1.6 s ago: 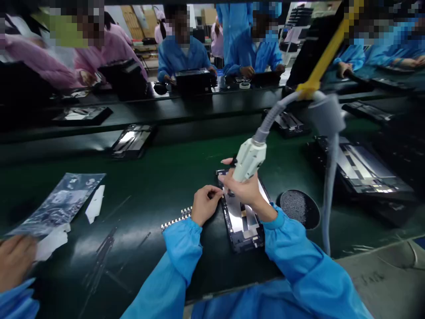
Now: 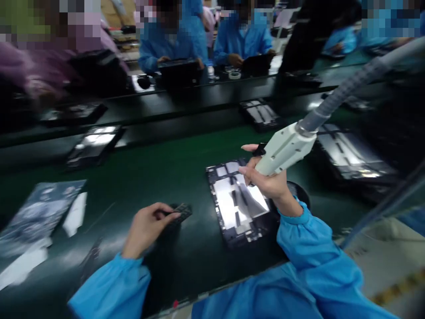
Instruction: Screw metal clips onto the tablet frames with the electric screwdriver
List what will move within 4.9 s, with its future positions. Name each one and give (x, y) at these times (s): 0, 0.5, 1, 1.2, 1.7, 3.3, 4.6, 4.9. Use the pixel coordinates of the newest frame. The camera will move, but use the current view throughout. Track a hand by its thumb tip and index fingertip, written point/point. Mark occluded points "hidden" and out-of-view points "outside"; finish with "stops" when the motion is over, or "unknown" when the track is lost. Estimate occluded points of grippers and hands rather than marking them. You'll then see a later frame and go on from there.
white electric screwdriver: (284, 151) (315, 169) (304, 170) (332, 164) (214, 149) (261, 157) (247, 173) (327, 156)
black and silver tablet frame: (239, 200) (239, 200) (239, 200) (239, 200) (239, 200) (208, 174) (119, 136) (119, 136)
black and silver tablet frame: (260, 113) (260, 113) (260, 113) (260, 113) (260, 113) (260, 113) hidden (228, 182)
left hand: (181, 214)/(174, 213) (189, 211)/(187, 210) unknown
right hand: (238, 167)/(244, 154) (282, 175)/(289, 172) (278, 177)/(283, 171) (278, 172)/(285, 162) (192, 169)/(194, 159) (216, 174)/(222, 159) (240, 182)/(243, 176) (289, 163)/(294, 162)

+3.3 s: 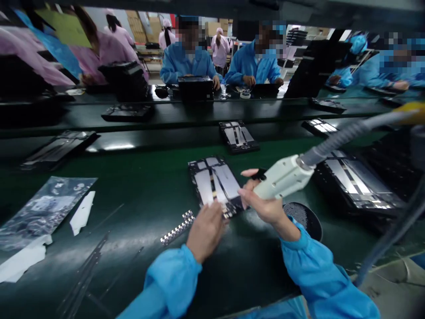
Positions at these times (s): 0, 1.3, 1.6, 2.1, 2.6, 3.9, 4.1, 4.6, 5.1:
white electric screwdriver: (284, 178) (264, 191) (343, 183) (327, 187) (316, 187) (239, 178) (236, 178) (231, 184) (348, 182)
black and silver tablet frame: (216, 186) (134, 138) stops
black and silver tablet frame: (237, 136) hidden (251, 197) (248, 217) (250, 224) stops
narrow strip of metal clips: (177, 229) (177, 229) (177, 229) (177, 229) (177, 229) (177, 229) (177, 229) (187, 218) (191, 220)
right hand: (237, 189)/(243, 175) (257, 200)/(259, 194) (306, 186)/(309, 185) (299, 188)/(302, 186) (291, 189)/(293, 188) (213, 193)/(216, 182) (211, 194)/(214, 183) (207, 198)/(210, 193) (299, 191)/(302, 184)

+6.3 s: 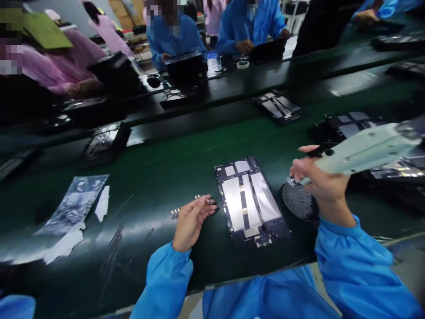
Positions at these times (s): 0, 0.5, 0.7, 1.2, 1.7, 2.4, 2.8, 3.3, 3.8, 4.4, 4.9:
white electric screwdriver: (362, 152) (229, 152) (229, 154) (222, 151) (216, 163) (264, 173) (239, 187) (277, 171) (322, 152) (325, 155) (319, 155)
black and silver tablet frame: (250, 201) (250, 201) (250, 201) (250, 201) (250, 201) (201, 139) (185, 125) stops
black and silver tablet frame: (277, 106) (277, 106) (277, 106) (277, 106) (277, 106) (277, 106) (277, 106) (234, 110) (233, 173) (246, 198) (246, 198)
left hand: (209, 199)/(210, 197) (202, 209)/(202, 199) (199, 210)/(202, 207) (194, 206)/(198, 198) (191, 208)/(196, 203) (206, 165)/(207, 158) (231, 149)/(237, 142) (239, 123)/(238, 119) (231, 200)/(246, 184) (239, 233)/(252, 224) (225, 214)/(222, 210)
right hand: (290, 161)/(298, 151) (206, 170)/(208, 162) (207, 171)/(210, 164) (197, 169)/(202, 160) (193, 177)/(199, 173) (232, 186)/(238, 176) (230, 202)/(239, 197) (231, 189)/(232, 187) (291, 164)/(293, 162) (294, 161)/(296, 154) (291, 162)/(293, 157)

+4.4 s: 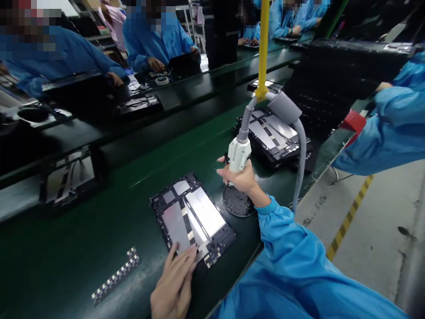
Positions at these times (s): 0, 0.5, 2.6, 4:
white electric screwdriver: (238, 156) (235, 157) (137, 208) (239, 154)
left hand: (192, 268)/(199, 251) (167, 256)/(165, 252) (158, 224)/(156, 223) (173, 235)/(171, 230)
right hand: (217, 170)/(218, 163) (216, 171)/(217, 165) (116, 235)/(121, 226) (208, 171)/(211, 161)

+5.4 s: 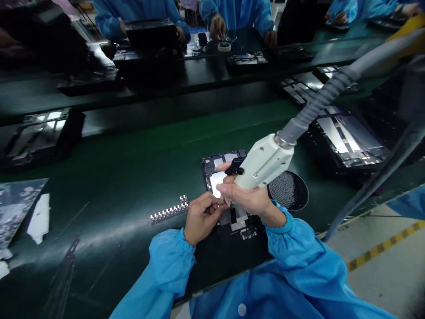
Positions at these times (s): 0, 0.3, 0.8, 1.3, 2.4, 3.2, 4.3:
white electric screwdriver: (264, 163) (259, 165) (216, 137) (213, 141) (210, 151) (214, 143) hidden
black and silver tablet frame: (231, 195) (231, 195) (231, 195) (231, 195) (231, 195) (231, 195) (165, 130)
left hand: (226, 204)/(225, 207) (224, 203)/(223, 207) (226, 219)/(219, 217) (223, 214)/(217, 214) (202, 195)/(203, 199) (213, 201)/(203, 203) (172, 156)/(179, 145)
right hand: (216, 186)/(216, 168) (213, 187)/(213, 172) (185, 160)/(188, 149) (183, 162)/(187, 151) (172, 179)/(173, 166) (185, 163)/(187, 152) unknown

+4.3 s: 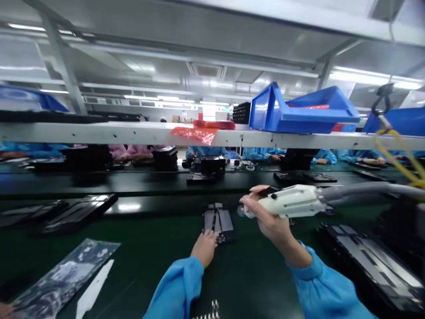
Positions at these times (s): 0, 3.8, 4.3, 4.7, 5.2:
white electric screwdriver: (292, 202) hidden (282, 250) (304, 249) (304, 249)
black and silver tablet frame: (218, 222) (160, 215) stops
red bubble-wrap bag: (195, 135) (65, 97) (92, 113) stops
left hand: (213, 246)/(219, 236) (145, 127)/(135, 129) unknown

